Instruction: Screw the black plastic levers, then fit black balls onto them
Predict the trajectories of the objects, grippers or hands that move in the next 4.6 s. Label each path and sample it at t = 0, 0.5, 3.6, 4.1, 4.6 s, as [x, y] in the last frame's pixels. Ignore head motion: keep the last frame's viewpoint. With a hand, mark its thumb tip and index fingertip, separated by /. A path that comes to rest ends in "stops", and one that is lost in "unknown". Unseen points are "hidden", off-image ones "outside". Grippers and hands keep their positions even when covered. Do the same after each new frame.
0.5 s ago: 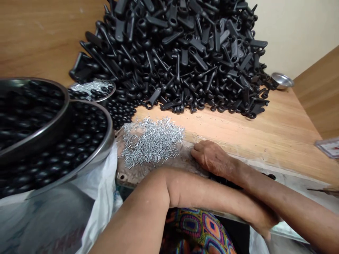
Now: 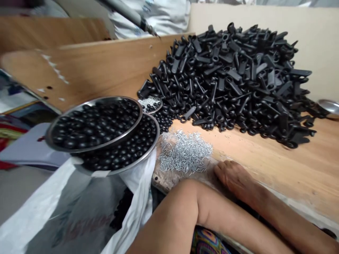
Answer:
right hand: [223, 172]/[220, 176] [279, 177]/[270, 180] [281, 212]/[277, 212] outside/[276, 225] unknown

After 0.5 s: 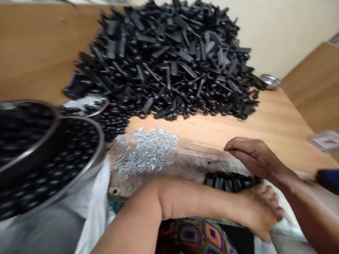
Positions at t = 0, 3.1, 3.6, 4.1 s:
blue electric screwdriver: [329, 181] [329, 181] [329, 181] outside
right hand: [231, 150]/[225, 155] [237, 178]/[234, 180] [246, 241]/[231, 193] outside

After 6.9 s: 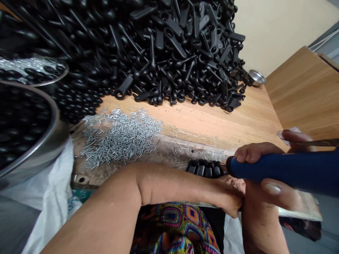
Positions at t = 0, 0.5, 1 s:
blue electric screwdriver: [289, 171] [280, 170] outside
right hand: [264, 181]/[287, 134] [240, 173]/[247, 154] [329, 184]/outside

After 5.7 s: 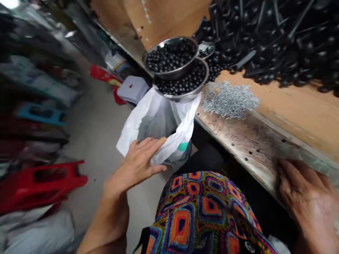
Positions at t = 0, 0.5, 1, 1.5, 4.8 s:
white woven sack: [159, 127] [150, 123] [135, 116] [155, 125] hidden
left hand: [162, 166]/[162, 141] [86, 135]/[92, 128] [174, 178]/[170, 185] [278, 164]/[299, 166] unknown

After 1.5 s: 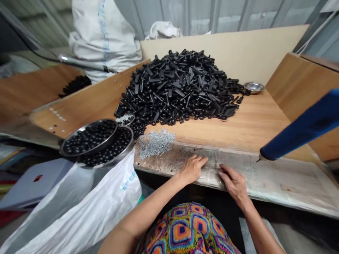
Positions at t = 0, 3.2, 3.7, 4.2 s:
right hand: [221, 172]/[218, 168] outside outside [309, 178]/[309, 178]

